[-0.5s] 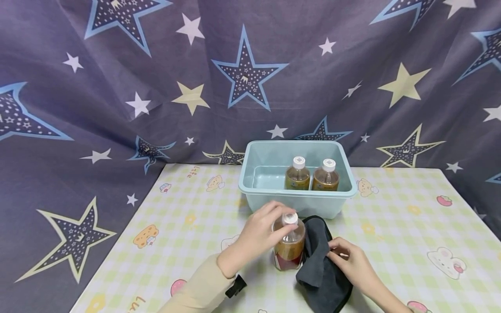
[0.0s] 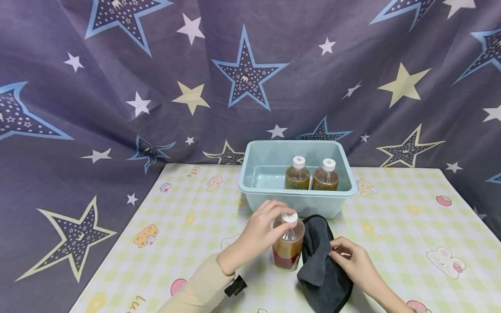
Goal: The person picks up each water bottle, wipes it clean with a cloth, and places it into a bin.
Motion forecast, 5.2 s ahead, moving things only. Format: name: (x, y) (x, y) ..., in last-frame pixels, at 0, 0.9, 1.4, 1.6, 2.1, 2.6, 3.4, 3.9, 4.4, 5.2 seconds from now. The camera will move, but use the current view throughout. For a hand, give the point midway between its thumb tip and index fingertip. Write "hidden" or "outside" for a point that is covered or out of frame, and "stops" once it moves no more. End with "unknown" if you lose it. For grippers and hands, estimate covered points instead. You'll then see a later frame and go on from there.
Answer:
dark gray cloth: (323, 265) (323, 266) (323, 265) (323, 265) (319, 256) (314, 250) (314, 266) (314, 273) (315, 268) (312, 257)
right hand: (319, 248) (319, 249) (319, 248) (319, 247) (315, 237) (309, 232) (305, 244) (303, 251) (305, 246) (307, 236)

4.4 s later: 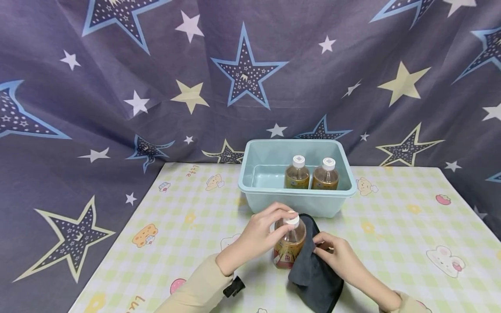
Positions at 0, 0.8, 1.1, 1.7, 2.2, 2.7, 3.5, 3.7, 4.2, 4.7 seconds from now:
dark gray cloth: (315, 268) (312, 256) (312, 261) (314, 275) (312, 267) (312, 257) (312, 263) (313, 267) (314, 274) (316, 272)
right hand: (305, 246) (307, 236) (305, 241) (301, 252) (304, 247) (307, 236) (304, 242) (304, 246) (302, 253) (307, 252)

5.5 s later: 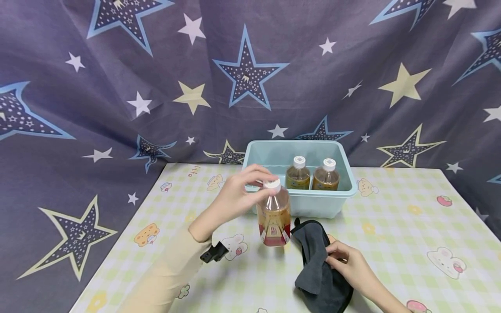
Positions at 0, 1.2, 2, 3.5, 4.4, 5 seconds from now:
tea bottle with white cap: (274, 215) (263, 152) (263, 161) (268, 178) stops
dark gray cloth: (321, 269) (323, 269) hidden (324, 268) (333, 264) (340, 263)
left hand: (270, 186) (258, 117) (258, 132) (265, 161) (265, 163) (261, 161)

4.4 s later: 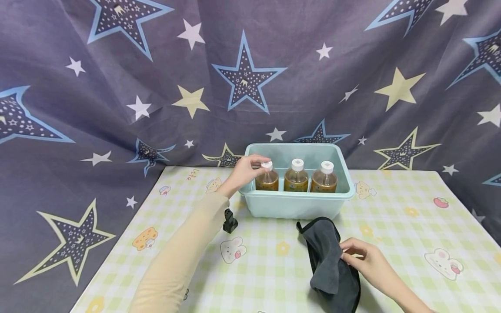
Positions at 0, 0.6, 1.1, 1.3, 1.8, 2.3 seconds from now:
dark gray cloth: (332, 266) (339, 264) (331, 268) (328, 270) (318, 274) (313, 277)
left hand: (263, 165) (260, 163) (246, 169) (243, 173) (231, 187) (227, 197)
right hand: (331, 251) (337, 247) (321, 248) (314, 249) (302, 255) (295, 260)

